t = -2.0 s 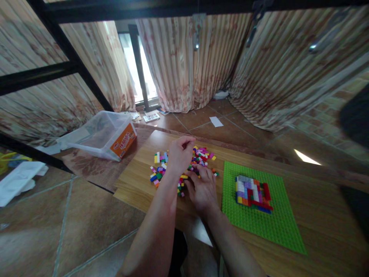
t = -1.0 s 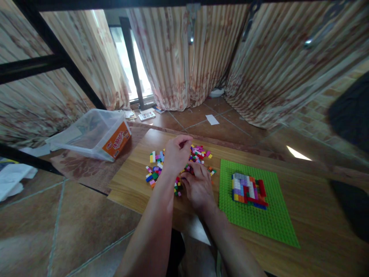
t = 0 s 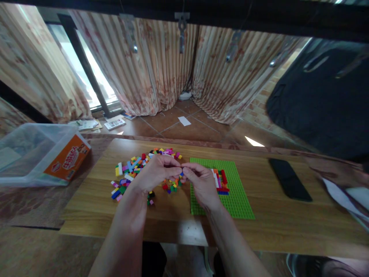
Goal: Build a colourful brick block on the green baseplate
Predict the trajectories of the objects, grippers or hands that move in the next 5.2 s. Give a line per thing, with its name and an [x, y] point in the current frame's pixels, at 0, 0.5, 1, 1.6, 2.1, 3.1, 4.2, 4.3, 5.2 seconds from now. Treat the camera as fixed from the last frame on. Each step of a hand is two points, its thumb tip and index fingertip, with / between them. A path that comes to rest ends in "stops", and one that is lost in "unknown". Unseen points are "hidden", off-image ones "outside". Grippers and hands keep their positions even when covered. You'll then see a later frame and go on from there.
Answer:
small blue brick: [182, 172] [223, 171] [222, 178] [221, 178] [221, 178] [220, 177] hidden hidden hidden
long yellow brick: hidden hidden hidden hidden hidden [176, 170] [174, 170] [176, 170] [206, 177]
left hand: [184, 171]/[183, 172] [173, 180]/[172, 182] [171, 181]/[171, 181] [174, 177]/[173, 177] [174, 175]/[173, 175] [176, 173]/[175, 174] [169, 171]/[175, 169] [170, 170]/[174, 171] [202, 179]/[207, 179]
right hand: [183, 169]/[183, 166] [227, 171]/[226, 168] [225, 179]/[223, 176] [223, 179]/[222, 176] [222, 180]/[222, 177] [219, 175]/[223, 175] [210, 175]/[205, 176] [213, 173]/[209, 175] [234, 168]/[229, 171]

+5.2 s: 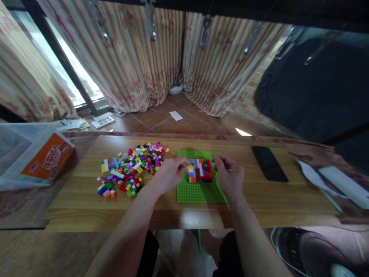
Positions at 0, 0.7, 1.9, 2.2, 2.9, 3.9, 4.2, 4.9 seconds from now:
long yellow brick: [190, 167] [194, 175] [208, 179] stops
left hand: [186, 169]/[192, 169] [191, 176]/[193, 178] [205, 180]/[205, 182] [206, 180]/[205, 182] [207, 177]/[206, 183] [199, 176]/[205, 171] [169, 150]/[172, 146] [140, 141]/[141, 139]
right hand: [215, 156]/[212, 160] [219, 154]/[215, 159] [222, 158]/[218, 161] [214, 165]/[211, 169] [209, 170]/[208, 171] [222, 161]/[218, 168] [216, 164]/[213, 164] [164, 176]/[161, 170]

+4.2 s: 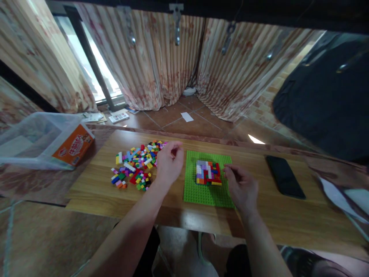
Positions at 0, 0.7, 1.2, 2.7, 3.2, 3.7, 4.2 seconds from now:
small orange brick: hidden hidden [176, 166] [222, 172] [215, 172] stops
left hand: [180, 149]/[183, 146] [154, 138]/[155, 136] [164, 140]/[163, 139] [196, 163]/[199, 166] stops
right hand: [226, 168]/[223, 168] [173, 174]/[170, 168] [179, 166]/[174, 164] [223, 173]/[221, 171] [218, 172]/[212, 172] [217, 172]/[216, 171] [215, 171]/[218, 169]

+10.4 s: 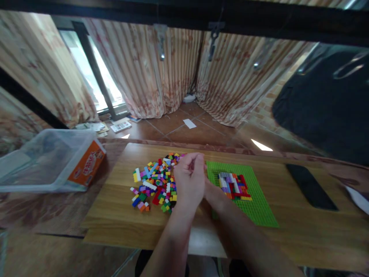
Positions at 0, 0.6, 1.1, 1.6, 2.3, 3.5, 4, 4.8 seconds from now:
green baseplate with brick block: [237, 191] [237, 191] [237, 191] [237, 191] [237, 191] [237, 191] [237, 191] [262, 200]
lime green brick: hidden hidden [255, 185] [253, 189] [245, 189] [241, 188] [244, 190] hidden
left hand: [200, 155]/[207, 163] [223, 171]/[230, 172] [230, 181]/[232, 184] [231, 183]/[232, 186] [232, 185]/[233, 188] [224, 182]/[225, 184] [223, 182]/[220, 177] [260, 218]/[257, 211]

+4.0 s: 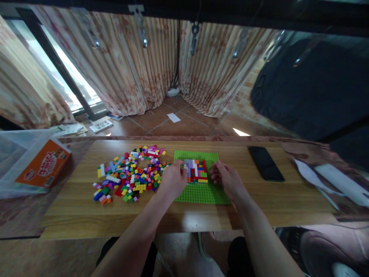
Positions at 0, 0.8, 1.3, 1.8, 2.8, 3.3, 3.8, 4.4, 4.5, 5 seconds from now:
green baseplate with brick block: [198, 176] [218, 181] [214, 182] [209, 180] [209, 180] [209, 180] [209, 180] [206, 179] [204, 179] [201, 179]
long yellow brick: hidden hidden hidden hidden hidden [176, 162] [185, 163] [189, 167] [191, 168] [192, 170]
left hand: [185, 169]/[184, 165] [214, 197]/[213, 191] [203, 192]/[202, 192] [157, 147]/[161, 153] [134, 142]/[135, 145] [173, 161]/[177, 159] [182, 167]/[185, 166] [184, 171]/[189, 168] [186, 172]/[190, 169] [187, 174]/[193, 171]
right hand: [216, 160]/[212, 169] [239, 151]/[231, 156] [227, 153]/[224, 156] [190, 167]/[188, 166] [143, 191]/[142, 187] [176, 165]/[175, 163] [193, 163]/[190, 160] [212, 157]/[207, 164] [210, 157]/[205, 163] [207, 157]/[202, 162]

